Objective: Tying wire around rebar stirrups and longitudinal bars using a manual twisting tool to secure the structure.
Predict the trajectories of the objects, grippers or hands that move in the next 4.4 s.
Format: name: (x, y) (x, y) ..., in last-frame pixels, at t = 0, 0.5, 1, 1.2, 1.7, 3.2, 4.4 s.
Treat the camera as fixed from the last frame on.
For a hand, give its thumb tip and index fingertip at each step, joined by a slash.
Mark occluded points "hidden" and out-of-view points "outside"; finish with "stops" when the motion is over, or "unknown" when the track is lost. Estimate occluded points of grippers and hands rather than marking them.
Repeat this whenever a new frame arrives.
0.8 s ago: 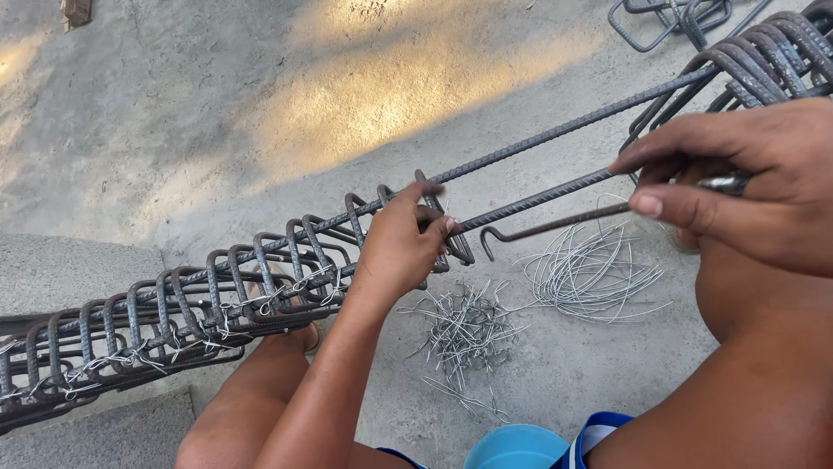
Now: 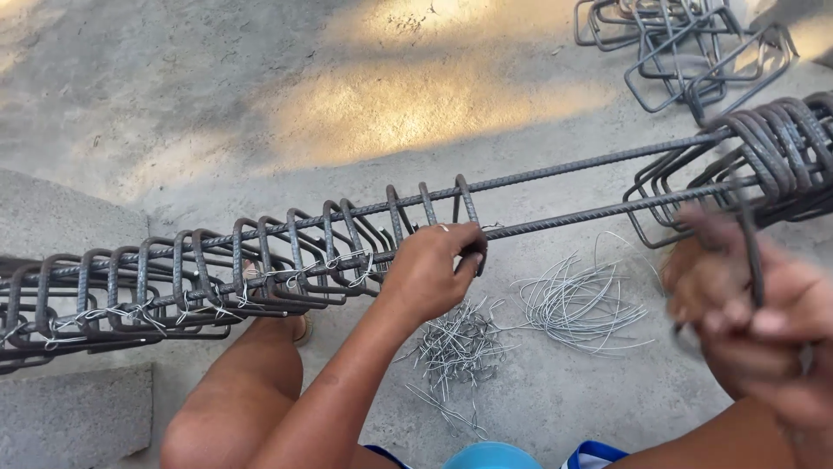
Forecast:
metal hook twisting tool with loop handle: (755, 267) (608, 303) (575, 325) (573, 334) (536, 336) (550, 323) (629, 281)
left hand: (470, 256)/(475, 254) (468, 252)/(478, 253) (476, 252)/(479, 251) (477, 248)/(480, 249) (486, 222)/(488, 224) (466, 299)/(477, 276) (456, 256)/(440, 188)
right hand: (745, 311)/(677, 259) (604, 316)/(577, 277) (567, 345)/(539, 288) (560, 364)/(540, 295) (538, 388)/(512, 301) (536, 359)/(543, 286) (655, 326)/(638, 283)

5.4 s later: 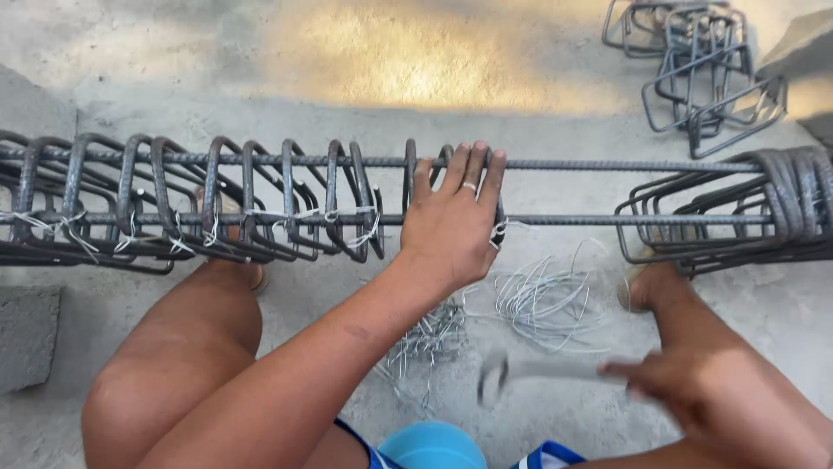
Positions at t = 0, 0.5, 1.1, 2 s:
metal hook twisting tool with loop handle: (596, 373) (581, 390) (663, 292) (629, 302)
left hand: (484, 243)/(493, 152) (486, 244)/(494, 149) (484, 240)/(495, 147) (503, 245)/(498, 151)
right hand: (645, 368)/(624, 355) (625, 385)/(605, 380) (707, 350)/(692, 307) (662, 341)/(650, 306)

